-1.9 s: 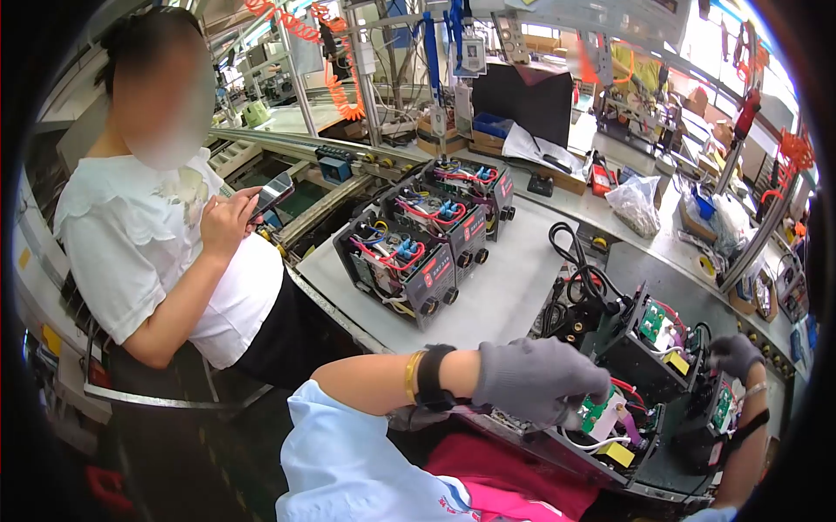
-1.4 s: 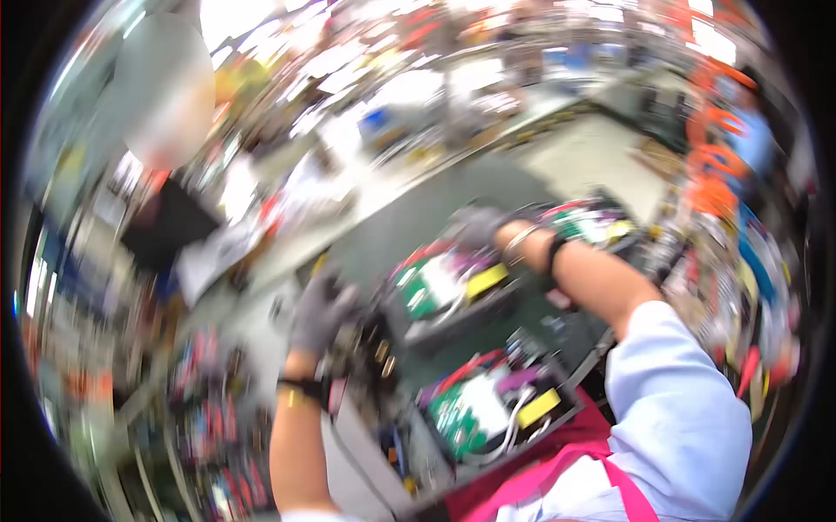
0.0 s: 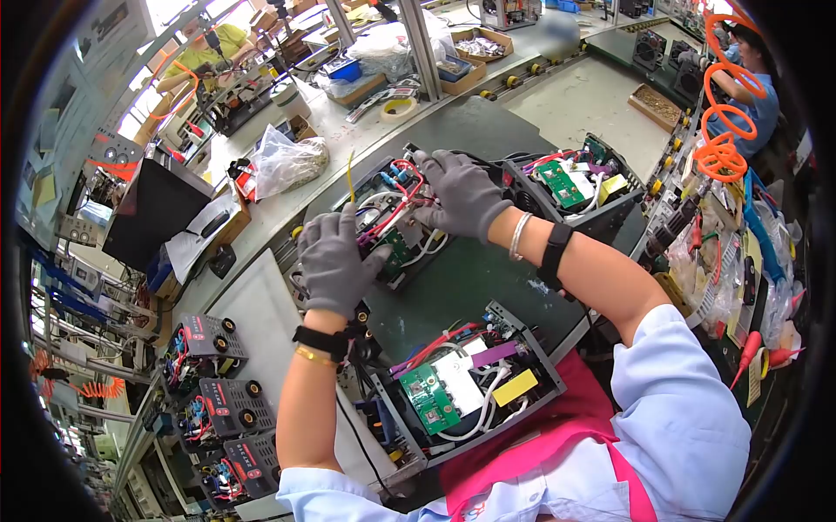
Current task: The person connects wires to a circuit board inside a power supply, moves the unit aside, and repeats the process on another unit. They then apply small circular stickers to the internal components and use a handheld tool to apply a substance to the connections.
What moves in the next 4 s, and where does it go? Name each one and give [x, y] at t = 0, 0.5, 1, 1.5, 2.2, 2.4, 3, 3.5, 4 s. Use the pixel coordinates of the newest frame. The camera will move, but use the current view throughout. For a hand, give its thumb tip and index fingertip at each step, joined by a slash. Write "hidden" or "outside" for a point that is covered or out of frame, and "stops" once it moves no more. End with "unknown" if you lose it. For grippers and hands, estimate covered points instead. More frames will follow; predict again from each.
open black power supply unit: [466, 388] [466, 388] [466, 388] [466, 388] [466, 388] [466, 388] [463, 388] [473, 359] [487, 317]
left hand: [381, 252]/[346, 204] [383, 255]/[374, 196] [379, 258]/[377, 215] [384, 251]/[381, 214] [383, 253]/[383, 208] [384, 251]/[382, 196] [401, 380]/[376, 351] [435, 395]/[397, 351] [487, 374]/[458, 332]
right hand: [423, 209]/[427, 151] [423, 198]/[426, 157] [422, 184]/[420, 160] [422, 189]/[420, 167] [429, 183]/[423, 161] [435, 199]/[428, 155] [517, 350]/[518, 323] [548, 323]/[538, 276] [537, 320]/[557, 257]

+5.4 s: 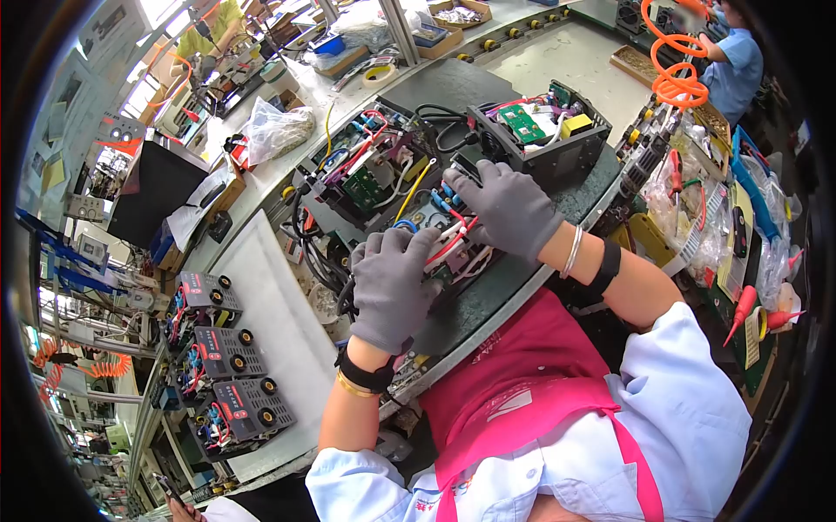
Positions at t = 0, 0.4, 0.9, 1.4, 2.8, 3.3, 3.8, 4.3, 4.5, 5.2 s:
open black power supply unit: [432, 238] [435, 231] [444, 225] [439, 232] stops
left hand: [433, 287]/[433, 234] [432, 286]/[430, 237] [433, 287]/[432, 236] [433, 289]/[434, 236] [467, 367]/[448, 348] [467, 365]/[449, 349] [468, 365]/[452, 349] [468, 365]/[451, 348] [470, 366]/[452, 349] [444, 362]/[424, 334]
right hand: [468, 224]/[454, 173] [478, 224]/[459, 176] [482, 238]/[474, 201] [474, 226]/[460, 205] [471, 304]/[442, 276] [474, 305]/[451, 275] [475, 300]/[457, 267] [465, 287]/[441, 251] [464, 285]/[435, 257] [467, 256]/[441, 245]

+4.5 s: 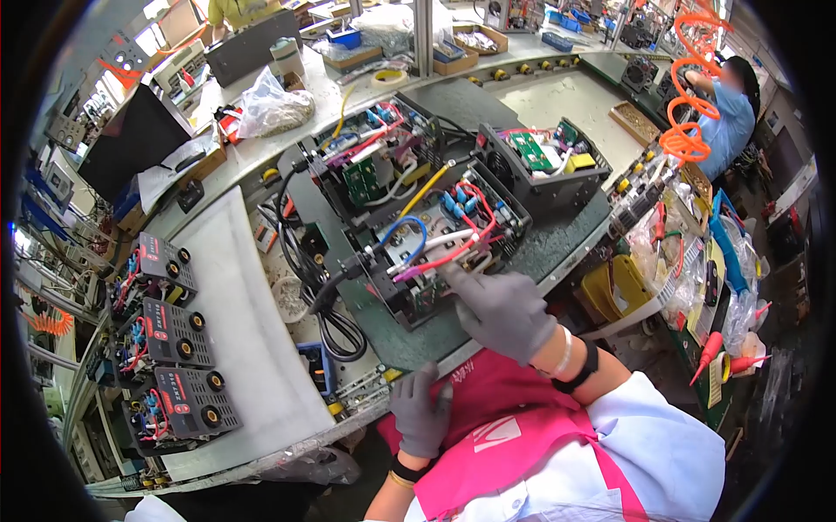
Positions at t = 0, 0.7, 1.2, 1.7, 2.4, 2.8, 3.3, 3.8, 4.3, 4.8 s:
left hand: [448, 386]/[433, 366] [433, 377]/[417, 344] [457, 316]/[418, 255] [462, 315]/[423, 258] [477, 264]/[466, 222] [474, 258]/[470, 231] [474, 262]/[461, 234] [572, 168]/[551, 109] [513, 149]/[485, 131] [506, 154]/[490, 164]
right hand: [465, 296]/[444, 260] [478, 265]/[452, 249] [486, 253]/[467, 229] [511, 245]/[499, 208] [478, 233]/[495, 181] [489, 216]/[494, 184] [474, 238]/[481, 187] [566, 154]/[578, 129] [567, 152]/[575, 131] [580, 143]/[582, 144]

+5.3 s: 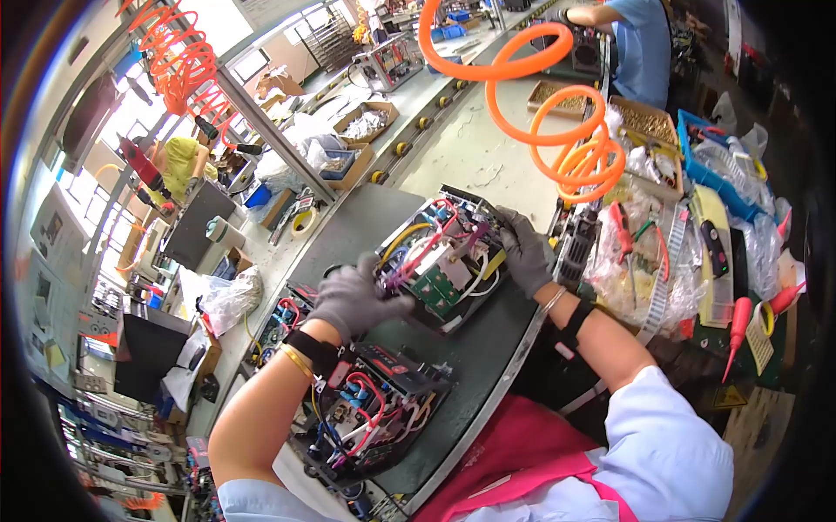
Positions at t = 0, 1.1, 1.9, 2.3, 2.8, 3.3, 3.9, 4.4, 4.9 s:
open black power supply unit: [441, 261] [450, 282] [453, 277] [453, 274] [452, 272] [450, 278] [448, 272] stops
left hand: [412, 303]/[371, 259] [455, 342]/[438, 266] [457, 326]/[437, 271] [460, 328]/[437, 272] [456, 334]/[436, 269] [433, 362]/[410, 273] [344, 474]/[288, 453] [341, 471]/[304, 440] [331, 466]/[303, 433]
right hand: [505, 229]/[503, 211] [470, 244]/[458, 215] [498, 256]/[475, 219] [474, 268]/[461, 237] [479, 257]/[462, 221] [477, 262]/[466, 233] [456, 380]/[450, 359] [442, 397]/[440, 365] [444, 350]/[453, 339]

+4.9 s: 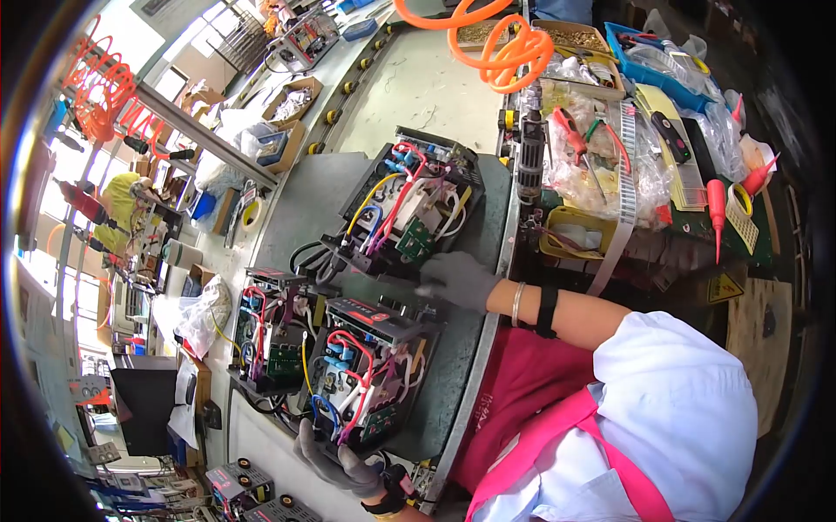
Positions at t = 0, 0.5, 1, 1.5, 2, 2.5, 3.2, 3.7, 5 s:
yellow sticker sheet: hidden hidden hidden hidden [564, 241] [569, 237] [439, 404] [440, 409] [436, 411]
purple-handled hand tool: hidden hidden hidden hidden hidden [597, 241] [527, 355] [543, 317] [523, 408]
left hand: [341, 449]/[302, 422] [345, 449]/[314, 425] [344, 446]/[321, 423] [348, 447]/[322, 423] [339, 452]/[307, 428] [362, 470]/[313, 473] [434, 421]/[427, 410] [429, 423]/[421, 410] [455, 421]/[437, 403]
right hand: [421, 291]/[427, 279] [425, 284]/[415, 274] [689, 175]/[686, 166] [635, 151]/[633, 142] [570, 258]/[567, 238] [590, 249]/[588, 234] [491, 375]/[481, 360] [469, 342]/[466, 337] [475, 403]/[456, 403]

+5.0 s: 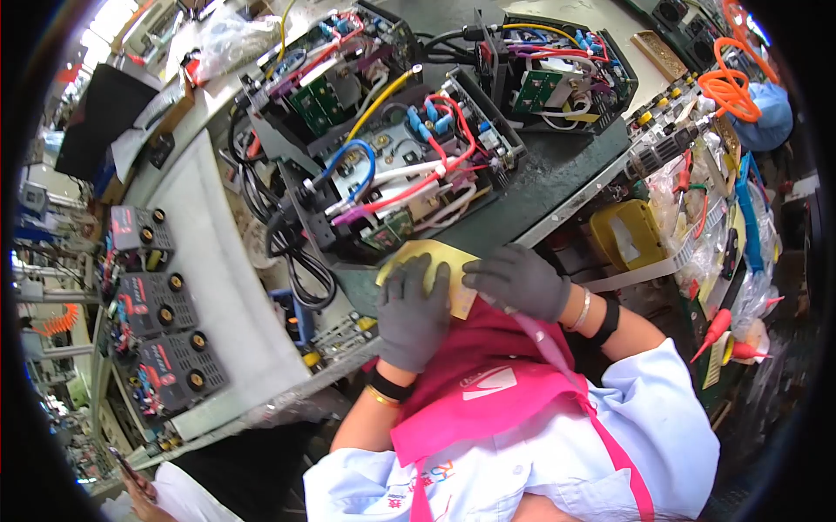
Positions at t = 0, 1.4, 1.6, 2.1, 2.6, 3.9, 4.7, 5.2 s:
purple-handled hand tool: [533, 331] [600, 264] [573, 323] [563, 325] [559, 327] outside [574, 322] [570, 323]
left hand: [443, 300]/[444, 267] [450, 294]/[445, 267] [464, 297]/[448, 266] [467, 294]/[454, 257] stops
right hand: [487, 293]/[470, 279] [498, 240]/[475, 226] [516, 290]/[489, 277] [517, 295]/[489, 281] [512, 293]/[486, 277] [487, 16]/[485, 15] [517, 288]/[495, 276] [515, 297]/[493, 290]

